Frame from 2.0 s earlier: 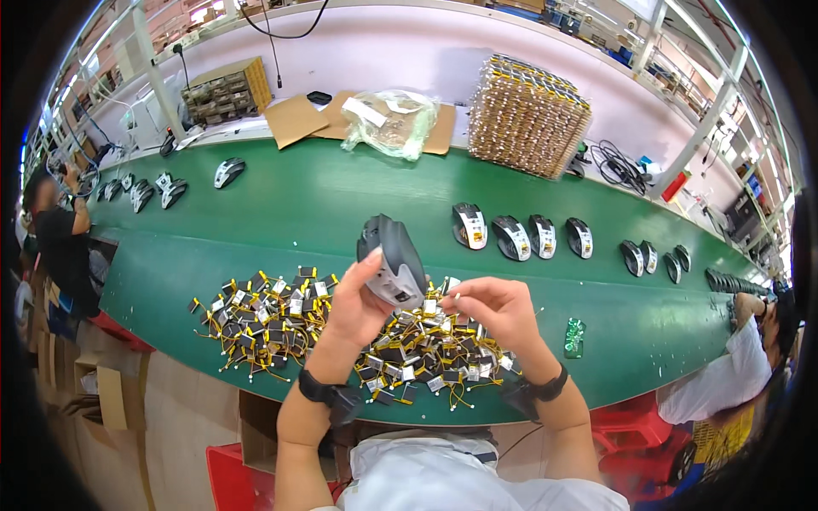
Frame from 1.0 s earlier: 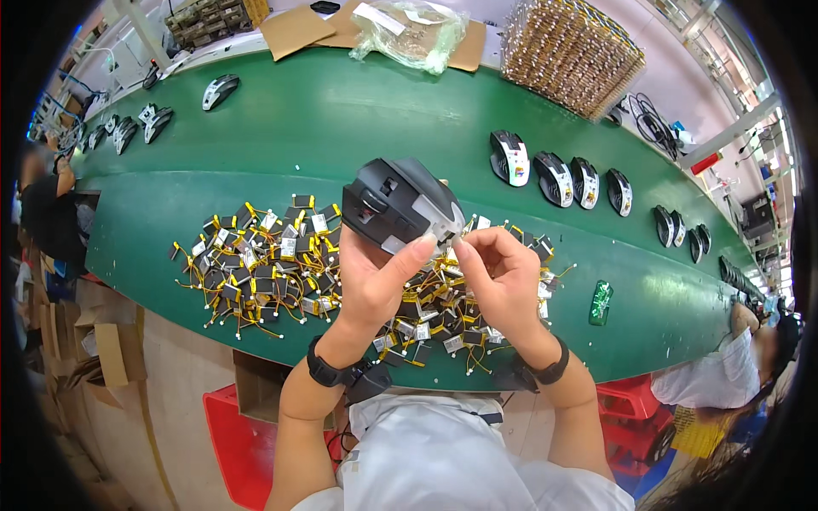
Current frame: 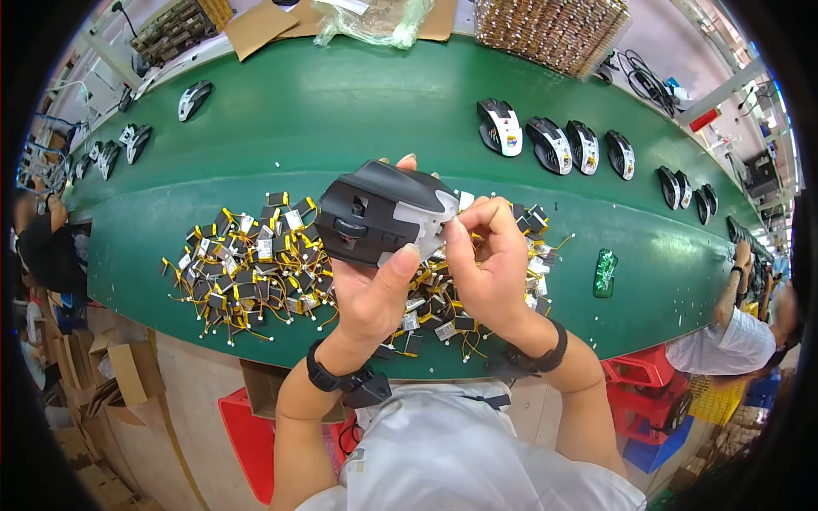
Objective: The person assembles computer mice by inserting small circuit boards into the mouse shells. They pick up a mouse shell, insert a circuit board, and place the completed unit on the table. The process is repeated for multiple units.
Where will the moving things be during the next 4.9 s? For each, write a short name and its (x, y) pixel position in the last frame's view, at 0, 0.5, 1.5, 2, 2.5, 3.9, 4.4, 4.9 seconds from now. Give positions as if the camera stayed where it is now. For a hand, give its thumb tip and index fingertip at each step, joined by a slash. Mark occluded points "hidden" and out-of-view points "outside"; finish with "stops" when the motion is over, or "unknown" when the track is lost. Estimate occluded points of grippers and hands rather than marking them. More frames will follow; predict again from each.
black and silver mouse shell: (386, 216) (387, 219) (385, 211) (387, 212) (394, 216) (382, 197) stops
left hand: (416, 249)/(375, 165) (421, 255)/(379, 174) (411, 251)/(383, 165) (414, 250)/(388, 169) (423, 254)/(397, 174) (373, 189)/(389, 165) (379, 199)/(371, 164) (384, 208)/(384, 178)
right hand: (445, 227)/(458, 229) (445, 231)/(458, 231) (447, 229)/(433, 220) (445, 232)/(433, 224) (450, 234)/(433, 225) (435, 221)/(432, 198) (431, 207)/(438, 203) (436, 203)/(446, 202)

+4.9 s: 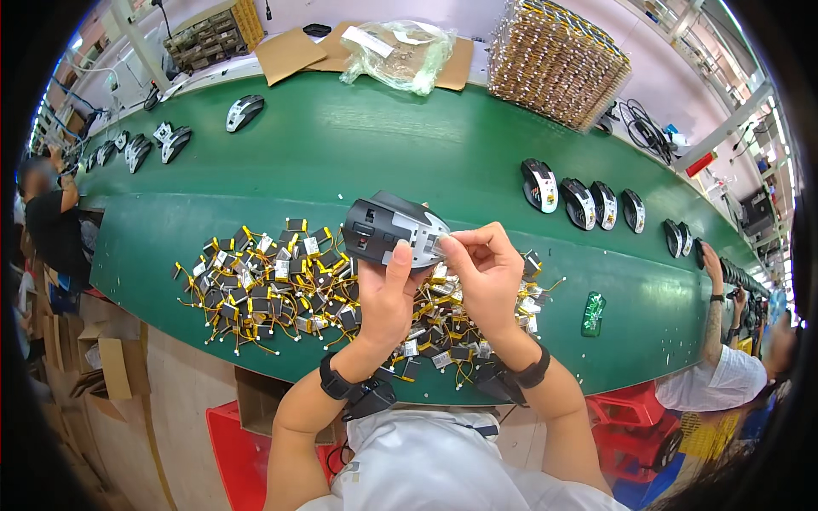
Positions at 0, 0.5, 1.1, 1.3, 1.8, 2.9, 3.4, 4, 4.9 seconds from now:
small silver battery with yellow tape and wires: (441, 244) (436, 242) (443, 236) (444, 239) (427, 247) (419, 256) (405, 244) (397, 248) (415, 265)
left hand: (399, 245)/(399, 218) (391, 237)/(399, 213) (400, 246)/(400, 217) (409, 254)/(404, 223) (390, 231)/(408, 220) (400, 226)/(402, 222) (379, 217)/(386, 215) (369, 217)/(380, 213) (395, 230)/(407, 218)
right hand: (444, 244)/(453, 244) (454, 247)/(448, 229) (465, 235)/(458, 229) (463, 237)/(456, 230) (435, 255)/(446, 245) (432, 270)/(438, 264) (435, 271)/(421, 253) (435, 285)/(427, 247) (424, 279)/(427, 207)

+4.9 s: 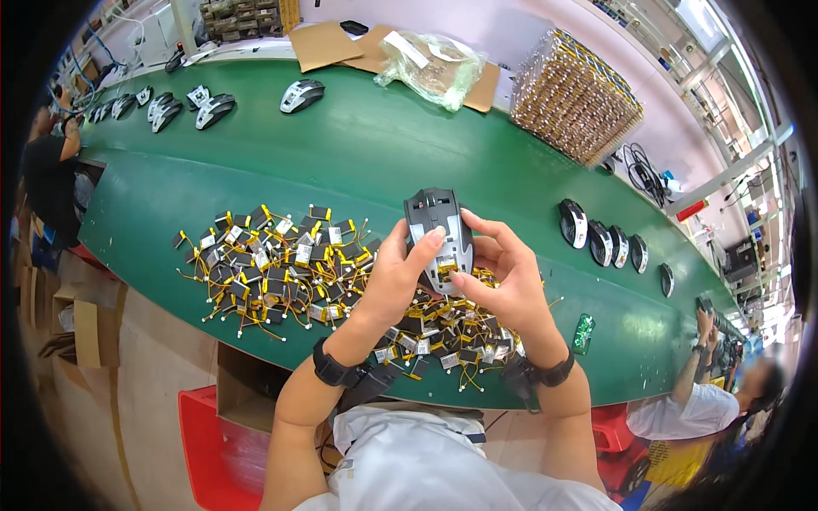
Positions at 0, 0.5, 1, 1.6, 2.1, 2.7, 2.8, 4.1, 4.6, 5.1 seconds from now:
black and silver mouse shell: (438, 240) (470, 201) (530, 209) stops
black and silver mouse shell: (302, 96) (302, 96) (303, 97) (372, 132) (432, 235) (471, 276) (474, 274) (434, 237) (444, 239) (460, 248)
small silver battery with yellow tape and wires: (446, 266) (475, 216) (541, 219) stops
small silver battery with yellow tape and wires: hidden hidden hidden (471, 256) (513, 250) (505, 246) (503, 249) hidden hidden hidden
left hand: (434, 231)/(438, 223) (413, 214)/(426, 223) (302, 107)/(281, 84) (388, 137)/(378, 123) (408, 219)/(433, 211) (451, 265)/(470, 259) (452, 268)/(473, 262) (398, 224)/(420, 218) (409, 231)/(427, 222) (432, 253)/(437, 228)
right hand: (454, 279)/(462, 215) (483, 226)/(490, 182) (533, 257)/(537, 236) (487, 261)/(491, 246) (512, 251)/(514, 247) (494, 247)/(515, 256) (491, 248)/(513, 257) (522, 267)/(514, 252) (504, 300)/(500, 291) (494, 308)/(486, 305)

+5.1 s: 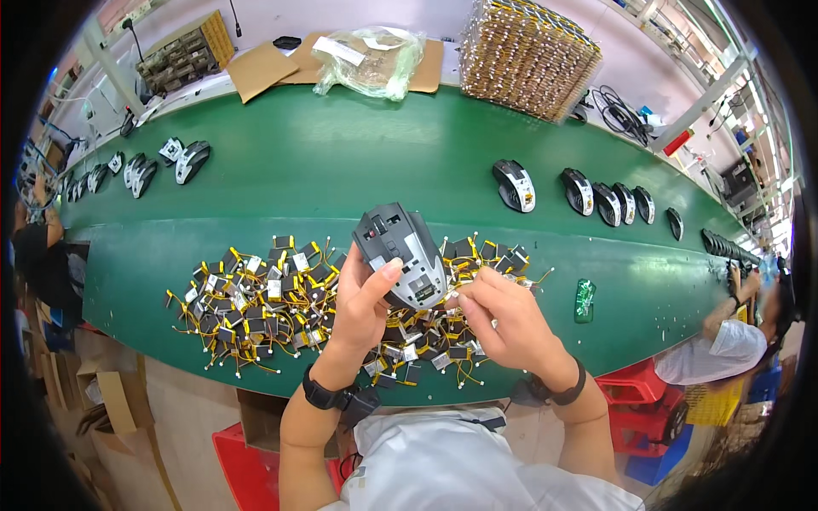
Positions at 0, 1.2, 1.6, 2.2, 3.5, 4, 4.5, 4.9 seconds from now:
black and silver mouse shell: (401, 257) (402, 275) (405, 277) (398, 274) (379, 288) (387, 297) (395, 282) (387, 275)
small silver battery with yellow tape and wires: (454, 301) (424, 316) (425, 310) (425, 301) (431, 354) (438, 360) (474, 284) (444, 308)
left hand: (386, 262)/(392, 232) (363, 244)/(404, 214) (379, 259)/(399, 217) (371, 250)/(394, 221) (335, 295)/(365, 212) (351, 316)/(374, 224) (350, 270)/(377, 211) (339, 261)/(374, 208)
right hand: (465, 304)/(457, 302) (436, 318)/(438, 311) (454, 325)/(443, 315) (444, 323)/(433, 305) (417, 330)/(406, 336) (418, 336)/(403, 341) (455, 290)/(458, 265) (433, 320)/(438, 284)

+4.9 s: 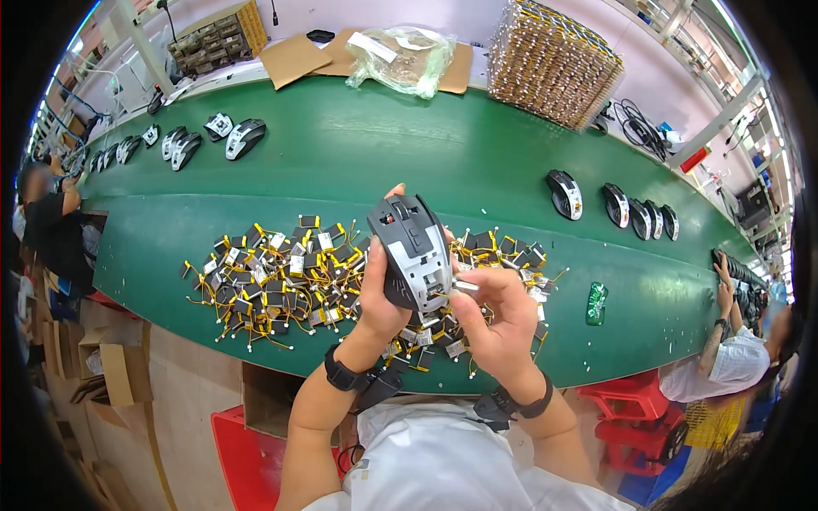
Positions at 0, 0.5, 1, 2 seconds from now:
black and silver mouse shell: (412, 253) (395, 249) (389, 255) (412, 255)
small silver battery with yellow tape and wires: (465, 286) (431, 286) (434, 287) (453, 288)
left hand: (368, 234)/(403, 189) (350, 236)/(380, 185) (360, 269)/(356, 195) (388, 285)/(368, 196)
right hand: (454, 299)/(461, 262) (432, 296)/(435, 269) (450, 276)/(451, 281) (470, 276)/(474, 288)

